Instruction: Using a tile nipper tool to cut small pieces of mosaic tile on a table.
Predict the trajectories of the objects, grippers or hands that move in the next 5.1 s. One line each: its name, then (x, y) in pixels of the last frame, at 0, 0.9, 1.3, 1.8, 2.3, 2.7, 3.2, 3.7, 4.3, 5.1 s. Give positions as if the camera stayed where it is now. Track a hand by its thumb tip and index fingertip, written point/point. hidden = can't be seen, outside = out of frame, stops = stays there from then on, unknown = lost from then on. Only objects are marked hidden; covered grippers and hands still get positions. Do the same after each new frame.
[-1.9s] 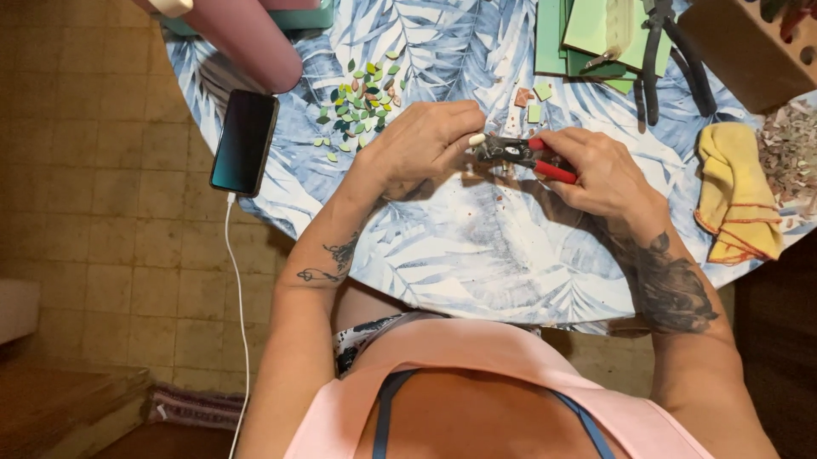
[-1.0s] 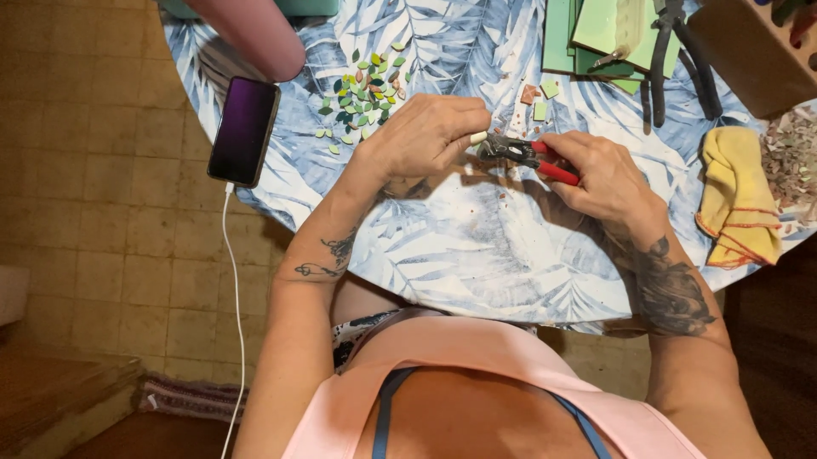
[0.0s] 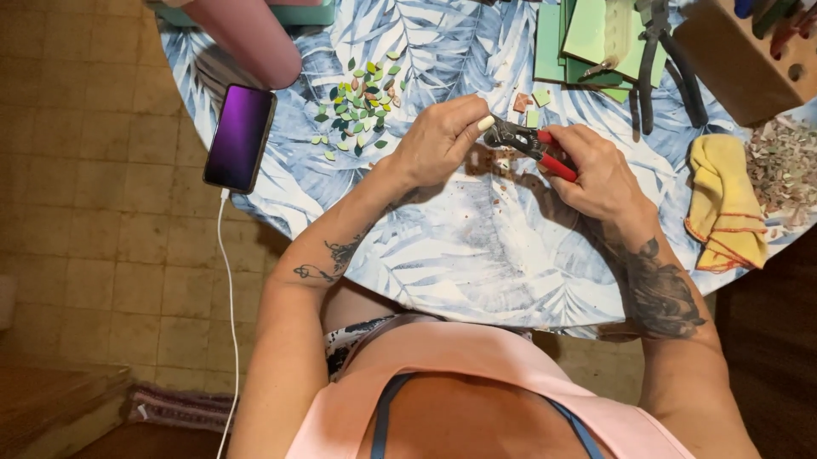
right hand: (549, 175)/(544, 132) (554, 172)/(554, 151) (548, 171)/(548, 134) (547, 179)/(547, 139) (550, 176)/(545, 134) (553, 176)/(548, 143) (550, 173)/(549, 135) (553, 175)/(552, 135) (551, 174)/(551, 132) (555, 168)/(553, 148)

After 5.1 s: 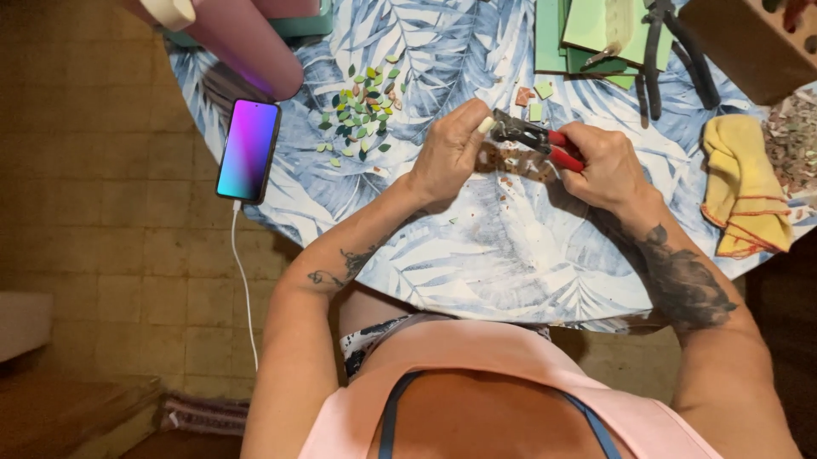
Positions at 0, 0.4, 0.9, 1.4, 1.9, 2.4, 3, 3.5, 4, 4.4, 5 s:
red-handled tile nipper: (539, 139) (537, 134) (552, 121) (562, 121) (573, 106) (582, 102) (590, 99) (611, 91) (600, 81) (552, 98) (530, 111)
light green square tile piece: (535, 111) (535, 111) (535, 111) (535, 111) (535, 111) (535, 111) (535, 111) (535, 111) (514, 102) (495, 94) (462, 80)
left hand: (482, 119)/(486, 139) (481, 110)/(484, 128) (485, 111)/(499, 131) (498, 120)/(491, 132) (324, 150)/(306, 144) (407, 215)/(383, 169) (482, 169)/(451, 125) (510, 114)/(523, 99) (532, 110)/(537, 107) (496, 114)/(501, 101) (457, 76)/(466, 64)
right hand: (558, 162)/(556, 142) (554, 166)/(550, 126) (559, 159)/(557, 120) (565, 153)/(564, 112) (569, 139)/(565, 120) (576, 136)/(572, 119) (582, 127)/(577, 118) (598, 112)/(589, 104) (589, 108)/(584, 111) (578, 127)/(565, 90) (540, 135)/(542, 108)

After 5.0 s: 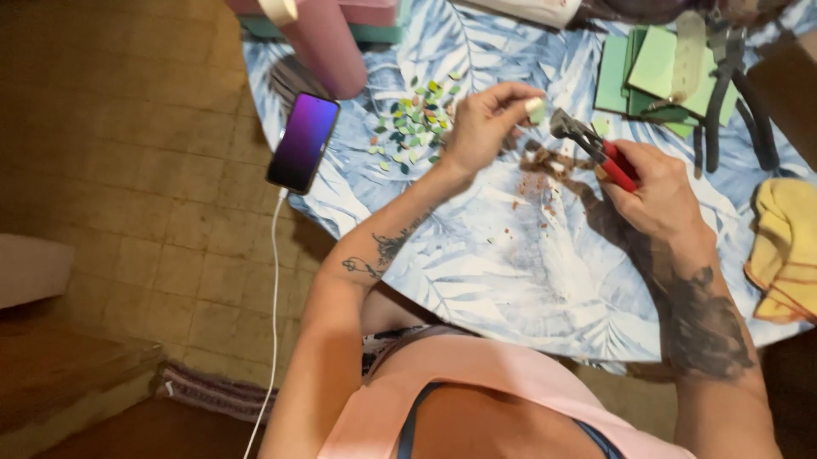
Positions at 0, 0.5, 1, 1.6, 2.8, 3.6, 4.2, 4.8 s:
red-handled tile nipper: (595, 148) (587, 153) (585, 156) (583, 158) (587, 161) (582, 166) (580, 163) (591, 163)
light green square tile piece: (536, 111) (543, 121) (546, 127) (547, 133) (548, 133) (545, 149) (555, 141) (558, 146)
left hand: (531, 106)/(542, 95) (541, 111)/(550, 102) (543, 118)/(552, 109) (544, 131)/(534, 144) (544, 133)/(533, 147) (541, 142)/(527, 156) (547, 139)/(545, 150) (556, 141)/(546, 153)
right hand: (602, 174)/(607, 147) (596, 181)/(599, 149) (593, 183)/(600, 146) (604, 186)/(603, 157) (606, 181)/(605, 171) (604, 197)/(600, 156) (599, 196)/(602, 171) (607, 200)/(614, 152)

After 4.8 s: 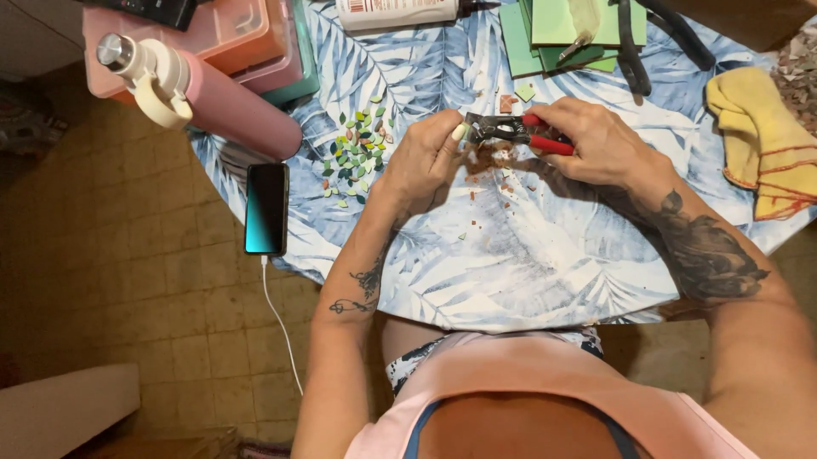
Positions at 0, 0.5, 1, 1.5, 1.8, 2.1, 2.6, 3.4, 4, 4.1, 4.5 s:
red-handled tile nipper: (517, 131) (518, 135) (520, 133) (527, 125) (526, 122) (512, 138) (504, 142) (500, 150) (499, 149) (499, 149) (509, 143)
light green square tile piece: (465, 131) (464, 134) (464, 132) (462, 123) (462, 134) (447, 130) (441, 141) (444, 148) (441, 151) (441, 150) (449, 142)
left hand: (461, 128)/(461, 140) (462, 131)/(459, 146) (458, 128)/(459, 145) (452, 122)/(455, 139) (454, 134)/(455, 143) (436, 126)/(431, 144) (434, 126)/(425, 142) (445, 131)/(431, 144) (444, 135)/(427, 146) (444, 134)/(428, 146) (442, 128)/(436, 143)
right hand: (546, 159)/(533, 113) (545, 160)/(532, 122) (545, 152)/(538, 126) (550, 151)/(543, 113) (549, 150)/(537, 108) (538, 159)/(525, 122) (535, 164)/(514, 128) (528, 170)/(503, 133) (533, 173)/(503, 133) (531, 171)/(504, 132) (536, 165)/(516, 133)

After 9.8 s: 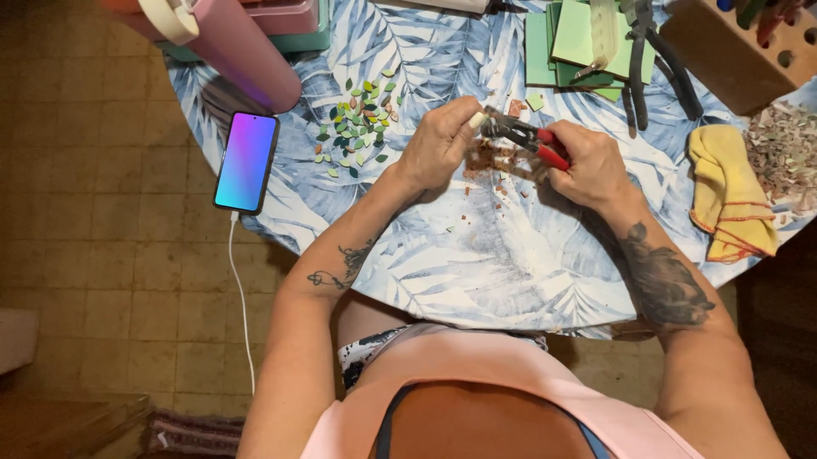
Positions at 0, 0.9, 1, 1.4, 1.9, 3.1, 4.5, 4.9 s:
red-handled tile nipper: (526, 138) (528, 136) (528, 135) (529, 136) (529, 137) (529, 135) (588, 90) (583, 87)
light green square tile piece: (484, 121) (482, 124) (482, 123) (482, 125) (482, 126) (485, 115) (482, 101) (448, 79)
left hand: (474, 117)/(477, 130) (472, 120)/(474, 131) (473, 121)/(473, 133) (475, 121)/(475, 136) (473, 120)/(476, 134) (477, 112)/(479, 126) (488, 129)/(487, 118) (447, 87)/(448, 89)
right hand: (550, 164)/(543, 138) (546, 167)/(542, 125) (546, 167)/(541, 125) (546, 165)/(539, 126) (548, 166)/(538, 131) (541, 167)/(537, 124) (570, 117)/(564, 111) (563, 116)/(559, 109)

